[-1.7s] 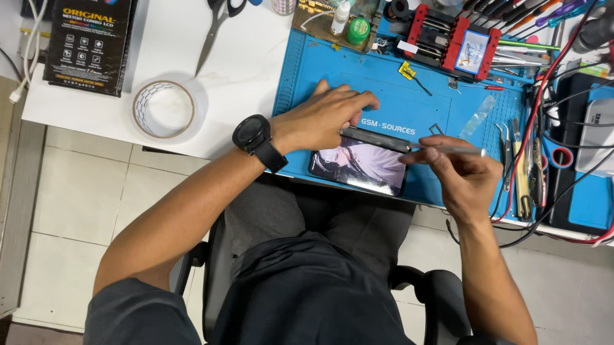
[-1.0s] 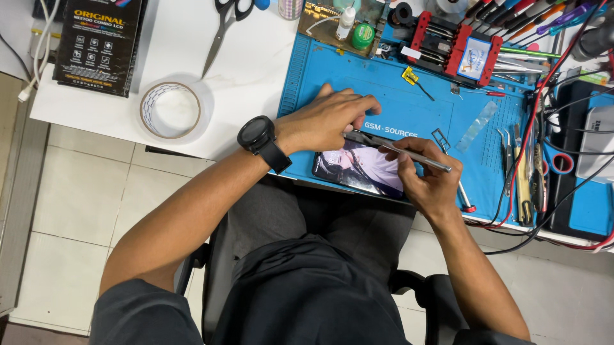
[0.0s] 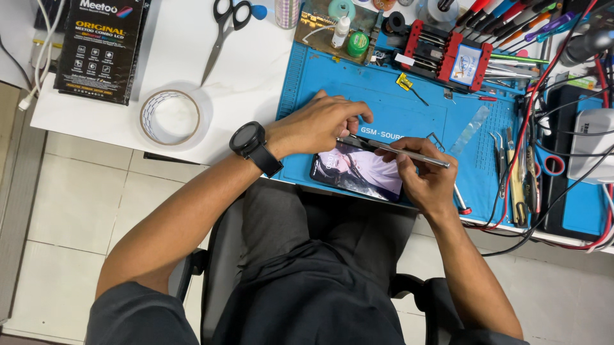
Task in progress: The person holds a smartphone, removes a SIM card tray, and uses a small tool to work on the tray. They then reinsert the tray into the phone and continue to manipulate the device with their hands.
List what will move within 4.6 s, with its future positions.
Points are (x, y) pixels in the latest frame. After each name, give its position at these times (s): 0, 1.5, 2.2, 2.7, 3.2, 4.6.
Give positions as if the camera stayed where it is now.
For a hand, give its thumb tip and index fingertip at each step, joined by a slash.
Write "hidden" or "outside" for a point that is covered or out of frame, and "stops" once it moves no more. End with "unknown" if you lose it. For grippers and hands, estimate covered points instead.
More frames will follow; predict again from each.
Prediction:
silver craft knife: (403, 152) (435, 159) (464, 206) (503, 239) (455, 307) (431, 323)
tiny thin phone part: hidden (402, 159) (431, 235) (431, 256) (414, 259) (423, 283)
left hand: (343, 136)/(368, 125) (392, 150)/(392, 143) (424, 242)/(425, 232) (419, 255)/(421, 252) (406, 262)/(408, 262) (418, 309)/(423, 287)
right hand: (397, 151)/(389, 147) (418, 169)/(418, 157) (442, 233)/(442, 229) (495, 272)/(514, 235) (480, 344)/(473, 314) (410, 325)/(440, 328)

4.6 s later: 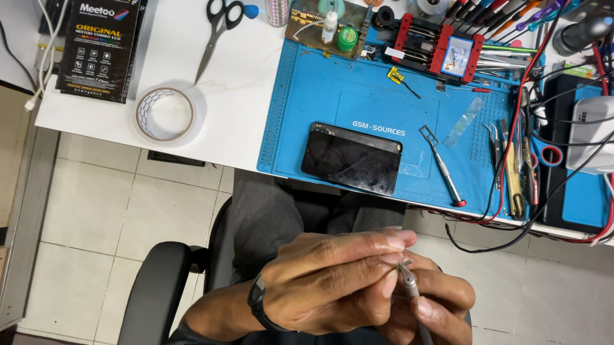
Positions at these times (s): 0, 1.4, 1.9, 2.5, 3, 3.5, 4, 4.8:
silver craft knife: (415, 305) (412, 296) (449, 310) (448, 306) (447, 302) (444, 299) (442, 300) (439, 297)
left hand: (392, 283)/(397, 262) (389, 268)/(391, 265) (411, 267)/(408, 272) (405, 268)/(405, 270) (405, 266)/(406, 264) (402, 261)/(404, 262) (403, 261)/(403, 261) (402, 259)/(403, 256)
right hand: (395, 309)/(422, 308) (380, 300)/(411, 306) (462, 335)/(458, 310) (452, 319)/(452, 297) (448, 319)/(450, 294) (447, 312)/(446, 293) (447, 316)/(448, 294) (443, 309)/(443, 290)

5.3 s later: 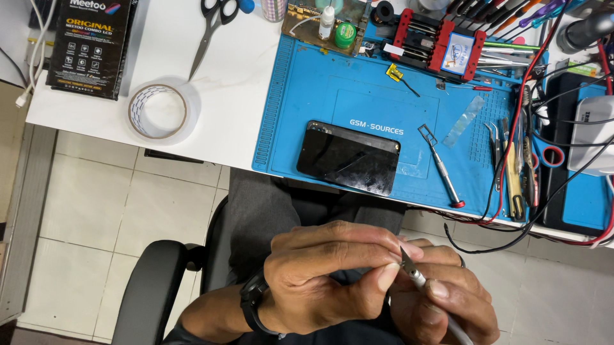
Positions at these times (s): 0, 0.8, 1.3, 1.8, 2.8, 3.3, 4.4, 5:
left hand: (396, 262)/(397, 260) (397, 260)/(398, 259) (391, 260)/(395, 256) (386, 256)/(390, 250) stops
right hand: (438, 312)/(437, 291) (437, 311)/(437, 289) (432, 312)/(432, 291) (432, 308)/(436, 287) stops

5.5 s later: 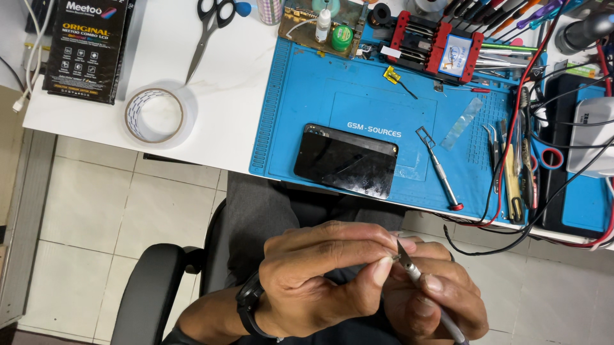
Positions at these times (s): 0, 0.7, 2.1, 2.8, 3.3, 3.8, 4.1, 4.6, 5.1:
silver craft knife: (430, 293) (430, 292) (427, 298) (420, 302) (416, 300) (414, 300) (579, 242) (499, 149) (468, 131)
tiny thin phone part: (395, 257) (395, 256) (390, 256) (387, 257) (385, 255) (384, 255) (390, 260) (370, 225) (358, 203)
left hand: (386, 259)/(387, 254) (387, 258)/(386, 253) (382, 258)/(384, 256) (380, 259)/(382, 255) (376, 257)/(379, 252) (373, 256)/(377, 252) (382, 253)/(383, 264) (369, 308)/(390, 302) (353, 203)/(352, 204)
right hand: (433, 307)/(434, 288) (433, 304)/(434, 284) (420, 301)/(425, 282) (415, 310)/(421, 289) (414, 306)/(419, 286) (411, 309)/(414, 290) (584, 223)/(588, 219) (450, 179)/(504, 124) (361, 209)/(364, 200)

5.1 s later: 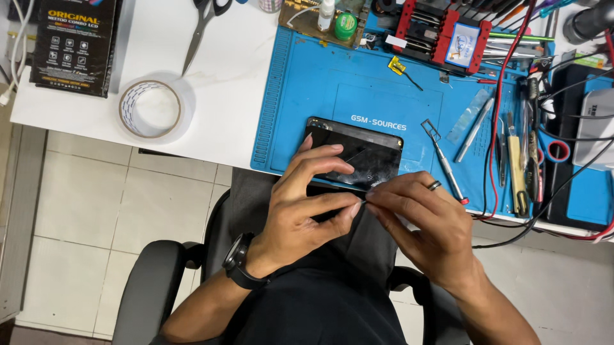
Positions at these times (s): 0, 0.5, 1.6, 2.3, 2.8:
left hand: (358, 201)/(357, 203) (338, 187)/(324, 127) (339, 187)/(325, 130) (339, 187)/(327, 137) (340, 187)/(328, 138)
right hand: (367, 208)/(369, 198) (357, 132)/(359, 131) (350, 122)/(360, 122) stops

